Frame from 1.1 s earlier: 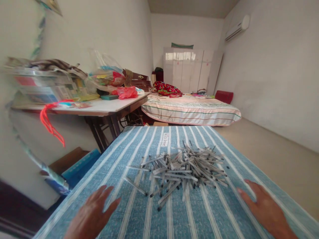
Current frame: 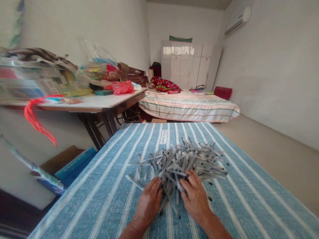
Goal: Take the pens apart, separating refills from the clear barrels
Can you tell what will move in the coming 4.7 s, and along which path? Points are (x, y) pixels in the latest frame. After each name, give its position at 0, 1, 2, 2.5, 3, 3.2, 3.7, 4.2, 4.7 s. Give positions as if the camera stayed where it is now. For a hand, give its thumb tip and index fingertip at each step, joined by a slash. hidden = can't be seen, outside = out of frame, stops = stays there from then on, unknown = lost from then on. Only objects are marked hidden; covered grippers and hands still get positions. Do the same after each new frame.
clear pen barrel: hidden hidden (211, 139) (201, 151) (198, 155) (199, 156) (169, 173) (162, 183) (164, 184)
right hand: (187, 190)/(180, 181) (175, 183)/(167, 180) (216, 142)/(217, 141) (208, 153)/(204, 150) (205, 159)/(202, 154) (205, 161)/(203, 156) (183, 180)/(182, 173) (180, 181)/(176, 191) (180, 180)/(179, 194)

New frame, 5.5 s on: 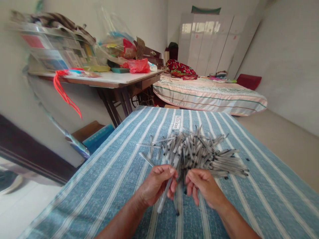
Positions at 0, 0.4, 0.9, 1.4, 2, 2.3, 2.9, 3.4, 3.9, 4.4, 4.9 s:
clear pen barrel: (168, 187) (171, 195) (169, 195) (169, 192) (169, 192) (169, 191) (169, 191) (169, 192) stops
left hand: (175, 169)/(177, 178) (184, 184)/(185, 194) (182, 183)/(183, 194) stops
right hand: (189, 172)/(187, 185) (191, 169)/(194, 184) (191, 172)/(194, 185) (192, 172)/(192, 182) (191, 173)/(192, 182) (191, 171)/(192, 182) (191, 172)/(189, 178) (190, 174)/(191, 181) (191, 177)/(190, 179) (191, 174)/(192, 181) (196, 173)/(194, 173)

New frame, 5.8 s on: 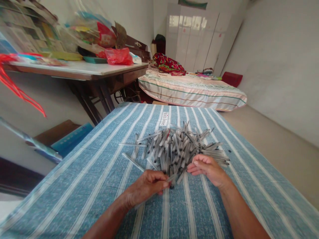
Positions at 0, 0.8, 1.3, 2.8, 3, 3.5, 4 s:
pile of clear pens: (179, 149) (176, 140) (177, 144) stops
clear pen barrel: (154, 191) (147, 168) hidden hidden hidden hidden (114, 187)
black pen refill: (181, 171) (177, 150) (189, 162) (174, 189) stops
clear pen barrel: hidden hidden hidden (196, 165) (192, 178) (183, 181) (174, 178)
left hand: (169, 184)/(171, 191) (167, 160)/(164, 165) (154, 165)/(151, 170) (115, 169)/(112, 173) (123, 180)/(121, 184) (130, 186)/(132, 184) (169, 191)/(167, 196)
right hand: (194, 162)/(193, 164) (188, 142)/(188, 145) (201, 155)/(202, 159) (195, 164)/(195, 165) (190, 165)/(191, 170) (186, 165)/(188, 173) (180, 167)/(178, 174)

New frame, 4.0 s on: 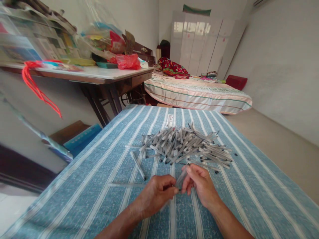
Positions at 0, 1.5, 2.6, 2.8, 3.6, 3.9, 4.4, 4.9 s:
clear pen barrel: (181, 179) (174, 179) (173, 179) (173, 179) (173, 180) (173, 180) (171, 181) (146, 177)
left hand: (176, 191)/(174, 195) (168, 186)/(167, 191) (169, 187)/(166, 192) (168, 187)/(167, 191) (167, 189)/(165, 192) (167, 189)/(164, 193) (166, 188)/(164, 191) (138, 181)/(139, 184)
right hand: (187, 168)/(185, 175) (187, 169)/(187, 177) (187, 175)/(185, 173) (187, 174)/(185, 175) (186, 176)/(187, 175) (187, 177)/(187, 176) (186, 176)/(185, 179) (192, 168)/(194, 175)

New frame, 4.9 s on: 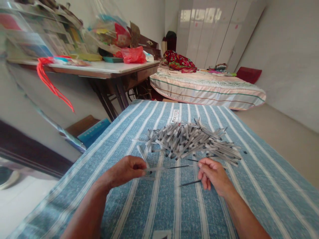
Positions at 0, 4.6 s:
clear pen barrel: (152, 170) (161, 160)
left hand: (144, 173)/(145, 175) (157, 164)/(160, 160)
right hand: (198, 164)/(200, 171) (234, 237)/(225, 228)

